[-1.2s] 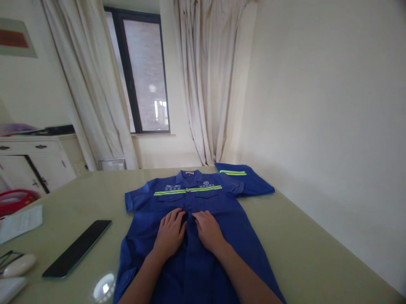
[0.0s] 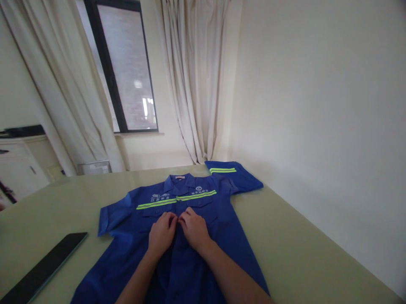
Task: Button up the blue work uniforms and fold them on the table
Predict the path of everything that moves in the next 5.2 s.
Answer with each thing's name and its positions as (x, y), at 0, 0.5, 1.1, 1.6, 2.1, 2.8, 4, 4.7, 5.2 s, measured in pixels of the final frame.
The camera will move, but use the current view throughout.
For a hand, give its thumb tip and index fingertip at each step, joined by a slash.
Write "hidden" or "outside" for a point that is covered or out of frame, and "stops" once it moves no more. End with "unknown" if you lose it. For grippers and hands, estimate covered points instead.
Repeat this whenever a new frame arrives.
lighter blue work shirt with reflective stripe and two chest logos: (177, 233) (177, 233) (177, 233) (178, 235) (180, 240) (180, 240) stops
left hand: (175, 218)/(177, 221) (176, 214)/(180, 215) (177, 215)/(180, 215) (174, 215)/(181, 214) (176, 241)/(184, 223) (179, 214)/(179, 217) (179, 213)/(182, 211) (177, 214)/(184, 209) (180, 222)/(187, 218)
right hand: (180, 220)/(180, 222) (182, 214)/(183, 218) (182, 218)/(180, 221) (182, 216)/(182, 216) (184, 214)/(182, 211) (184, 215)/(183, 216) (184, 214)/(184, 216) (186, 209)/(186, 212) (201, 197)/(199, 192)

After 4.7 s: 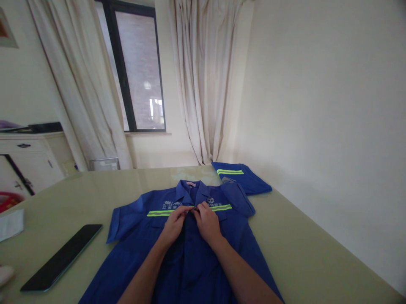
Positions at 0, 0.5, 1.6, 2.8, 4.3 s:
lighter blue work shirt with reflective stripe and two chest logos: (190, 241) (192, 241) (141, 195) (113, 198) (113, 198)
darker blue work shirt with reflective stripe: (242, 177) (242, 177) (242, 177) (239, 190) (197, 218)
left hand: (186, 212)/(193, 208) (189, 221)/(196, 217) (126, 159)/(124, 162) (201, 235)/(205, 221) (132, 201)/(135, 212)
right hand: (195, 209)/(195, 212) (210, 198)/(208, 192) (250, 202)/(246, 200) (224, 210)/(221, 202) (244, 210)/(244, 208)

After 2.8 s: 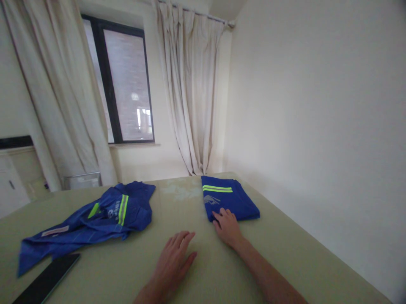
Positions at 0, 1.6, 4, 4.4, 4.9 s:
darker blue work shirt with reflective stripe: (229, 198) (188, 232) (198, 254) (198, 254) (197, 233)
left hand: (193, 251)/(197, 235) (117, 222)/(119, 234) outside/(139, 297) (172, 237)/(170, 227) (130, 217)/(117, 212)
right hand: (216, 221)/(212, 213) (235, 219)/(235, 217) (312, 282)/(297, 269) (227, 238)/(228, 226) (233, 202)/(240, 199)

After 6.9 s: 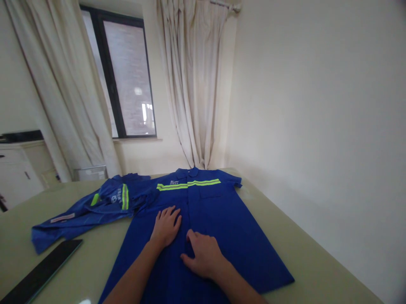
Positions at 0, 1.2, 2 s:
left hand: (179, 217)/(181, 211) (191, 249)/(197, 242) (181, 235)/(184, 233)
right hand: (186, 248)/(188, 237) (202, 227)/(198, 227) (192, 238)/(188, 237)

